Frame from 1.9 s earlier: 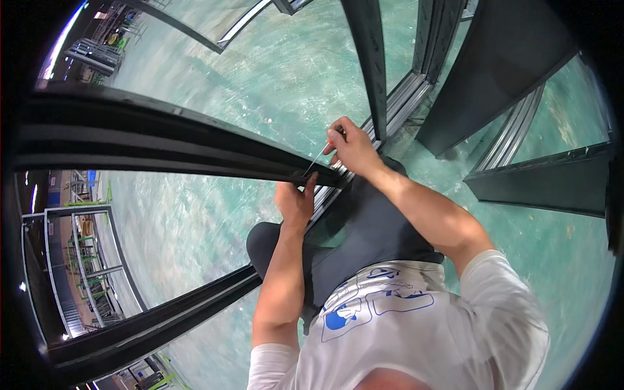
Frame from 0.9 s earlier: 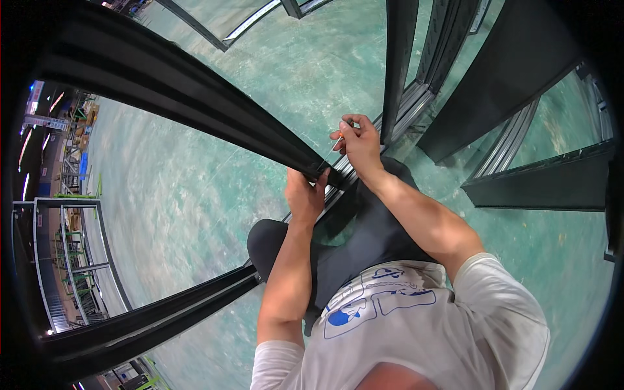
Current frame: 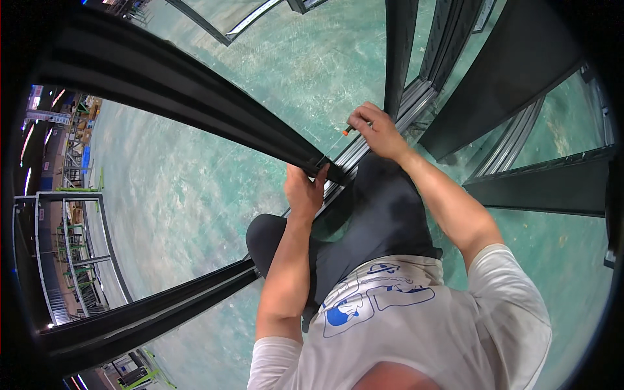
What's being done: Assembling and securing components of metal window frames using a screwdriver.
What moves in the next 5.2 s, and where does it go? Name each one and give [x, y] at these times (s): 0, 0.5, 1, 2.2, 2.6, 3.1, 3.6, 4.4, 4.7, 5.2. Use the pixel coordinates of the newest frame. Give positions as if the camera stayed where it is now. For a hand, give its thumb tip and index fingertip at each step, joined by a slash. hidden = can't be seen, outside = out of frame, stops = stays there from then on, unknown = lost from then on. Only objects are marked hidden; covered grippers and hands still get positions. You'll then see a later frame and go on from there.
screwdriver with black and orange handle: [346, 132] [345, 134] [347, 132] [353, 133] [346, 137] [346, 143] [345, 141] [328, 132] [334, 135] [339, 133]
black sliding window sash with latch: [195, 102] [191, 106] [204, 84] [176, 127] [174, 135] [177, 140] [170, 141] [169, 148] [166, 149] [166, 142]
left hand: [325, 166]/[312, 160] [324, 168]/[310, 160] [329, 165]/[314, 153] [320, 168]/[312, 163] [317, 169]/[310, 162] stops
right hand: [352, 119]/[355, 118] [345, 125]/[348, 129] [347, 122]/[349, 128] [356, 126]/[354, 131] [346, 129]/[345, 134] [347, 139]/[346, 142] [347, 142]/[346, 141] [330, 129]/[333, 124] [330, 129]/[334, 116] [360, 135]/[347, 119]

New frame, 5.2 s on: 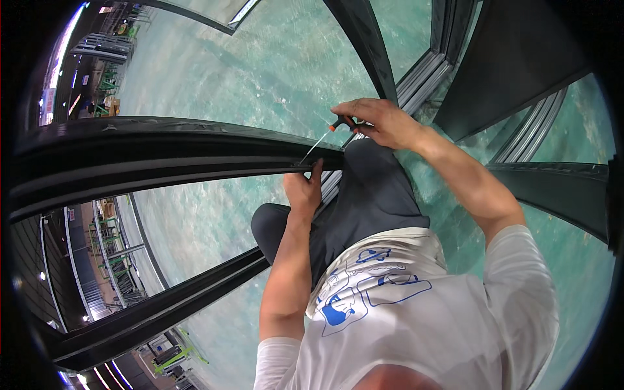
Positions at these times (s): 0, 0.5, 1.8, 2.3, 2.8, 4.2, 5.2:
screwdriver with black and orange handle: [332, 128] [331, 126] [338, 122] [339, 113] [342, 116] [353, 120] [344, 100]
black sliding window sash with latch: [171, 154] [170, 147] [171, 123] [183, 86] [199, 76] [240, 78] [261, 69]
left hand: [317, 161]/[310, 157] [319, 160]/[313, 157] [325, 160]/[314, 152] [324, 158]/[310, 148] [327, 157]/[310, 150] [332, 160]/[310, 157] [332, 160]/[312, 154]
right hand: [356, 128]/[339, 112] [330, 109]/[329, 98] [336, 111]/[341, 115] [336, 98]/[343, 97] [336, 100]/[344, 106] [352, 130]/[357, 126] [356, 109]/[343, 101]

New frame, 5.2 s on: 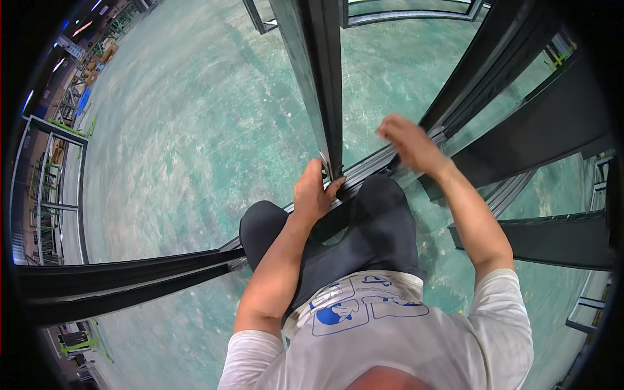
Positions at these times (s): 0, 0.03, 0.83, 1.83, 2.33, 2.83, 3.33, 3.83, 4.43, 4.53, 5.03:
screwdriver with black and orange handle: [380, 132] [389, 125] [432, 138] [369, 190] [363, 191] [367, 195] [373, 191] [378, 191] [377, 186] [365, 190] [367, 187]
black sliding window sash with latch: [317, 73] [316, 74] [309, 81] [361, 74] [311, 88] [373, 64] [397, 63] [398, 76] [369, 99] [354, 105] [304, 91]
black sliding window sash: [468, 68] [468, 68] [448, 86] [374, 75] [359, 84] [374, 80] [367, 112] [364, 125] [360, 115] [354, 123] [354, 106]
left hand: [341, 181]/[324, 169] [342, 180]/[325, 169] [337, 181]/[322, 170] [336, 173]/[326, 168] [327, 174]/[318, 162] [342, 169]/[330, 136] [348, 169]/[338, 134] [350, 169]/[338, 134] [342, 171]/[337, 138] [338, 173]/[333, 139] [320, 145]/[328, 133]
right hand: [386, 142]/[380, 132] [388, 136]/[383, 125] [421, 138]/[430, 126] [368, 181]/[363, 159] [366, 189]/[362, 160] [366, 189]/[366, 170] [360, 179]/[369, 167] [362, 179]/[371, 167] [356, 182]/[367, 171] [350, 184]/[362, 174] [352, 184]/[360, 161]

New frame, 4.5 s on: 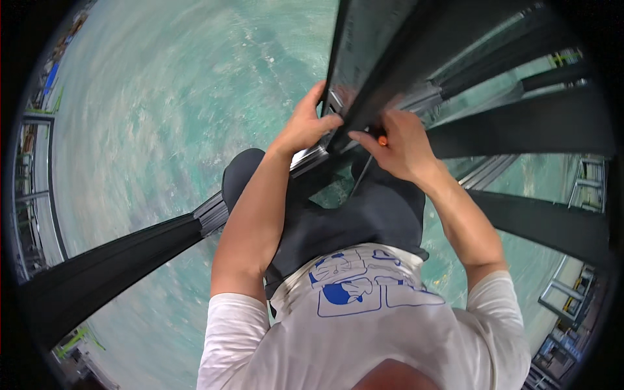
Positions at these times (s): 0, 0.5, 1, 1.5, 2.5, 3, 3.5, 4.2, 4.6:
screwdriver with black and orange handle: [376, 143] [379, 140] [342, 150] [333, 138] [326, 150] [330, 150] [366, 132] [360, 146] [393, 128]
black sliding window sash with latch: [366, 49] [315, 25] [190, 63] outside [182, 35] [193, 33] outside outside [391, 19]
black sliding window sash: [419, 58] [348, 40] [225, 26] outside [205, 21] [214, 19] outside outside [428, 46]
left hand: [340, 121]/[334, 84] [323, 87]/[331, 76] [298, 86]/[316, 71] [296, 73]/[312, 58] [283, 63]/[300, 44] [273, 69]/[294, 50] [301, 61]/[319, 49] [322, 60]/[334, 55] [346, 46]/[351, 54]
right hand: [360, 135]/[374, 125] [362, 136]/[373, 109] [338, 144]/[347, 118] [328, 136]/[341, 113] [326, 149]/[333, 110] [326, 150]/[329, 108] [353, 129]/[360, 104] [354, 136]/[370, 121] [372, 119]/[380, 109]

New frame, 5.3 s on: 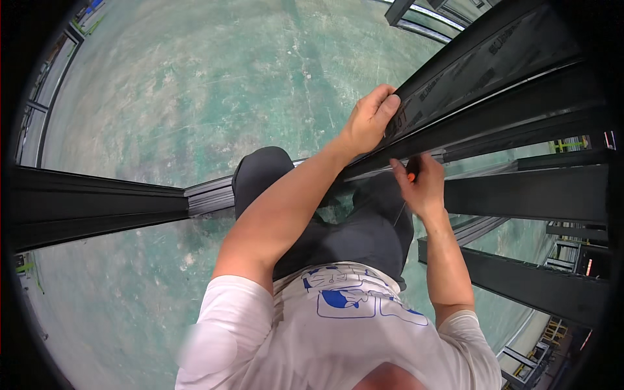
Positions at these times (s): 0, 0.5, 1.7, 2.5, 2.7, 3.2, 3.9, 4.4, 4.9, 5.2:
screwdriver with black and orange handle: [411, 176] [416, 177] [422, 188] [408, 185] [402, 176] [397, 174] [385, 171] [390, 180] [394, 182] [396, 175]
black sliding window sash with latch: [478, 68] [469, 78] [461, 99] [423, 70] outside stops
black sliding window sash: [497, 117] [472, 115] [458, 129] [465, 96] [458, 81] [461, 36] stops
left hand: [397, 97]/[395, 96] [407, 117]/[399, 101] [400, 149]/[396, 99] [369, 138]/[367, 106] [343, 151]/[338, 126] [363, 168]/[343, 138] [347, 165]/[335, 162] [342, 161]/[339, 153] [353, 168]/[344, 160] [344, 170]/[337, 161]
right hand: [394, 162]/[407, 156] [394, 163]/[403, 156] [399, 169]/[414, 175] [392, 176]/[391, 150] [389, 168]/[388, 145] [382, 165]/[384, 145] [379, 169]/[380, 150] [381, 169]/[381, 147] [384, 171]/[385, 150] [386, 162]/[387, 143]

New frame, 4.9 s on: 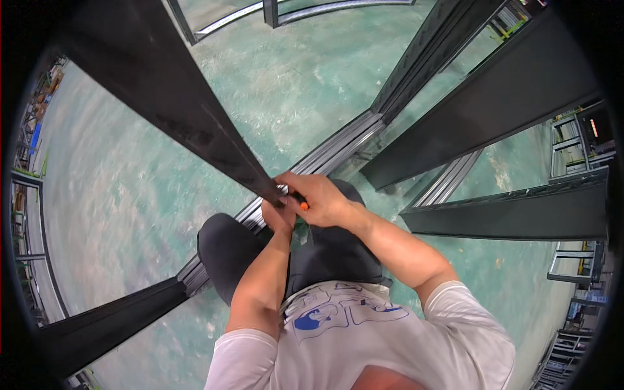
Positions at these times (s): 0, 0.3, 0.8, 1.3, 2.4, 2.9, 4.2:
screwdriver with black and orange handle: [302, 205] [305, 194] [319, 157] [295, 166] [299, 155] [280, 163] [308, 206]
black sliding window sash with latch: [161, 107] [161, 107] [161, 107] [161, 107] [161, 107] [161, 107] [174, 148]
black sliding window sash: [175, 93] [175, 93] [175, 93] [175, 93] [175, 93] [175, 93] [236, 170]
left hand: [289, 193]/[279, 189] [286, 197]/[275, 192] [289, 195]/[278, 195] [285, 199]/[270, 196] [290, 203]/[279, 197] [236, 177]/[241, 163] [262, 153]/[274, 152]
right hand: [289, 200]/[276, 182] [289, 187]/[279, 172] [315, 157]/[315, 154] [299, 177]/[300, 177] [279, 163]/[279, 159] [256, 161]/[250, 151] [283, 193]/[290, 182]

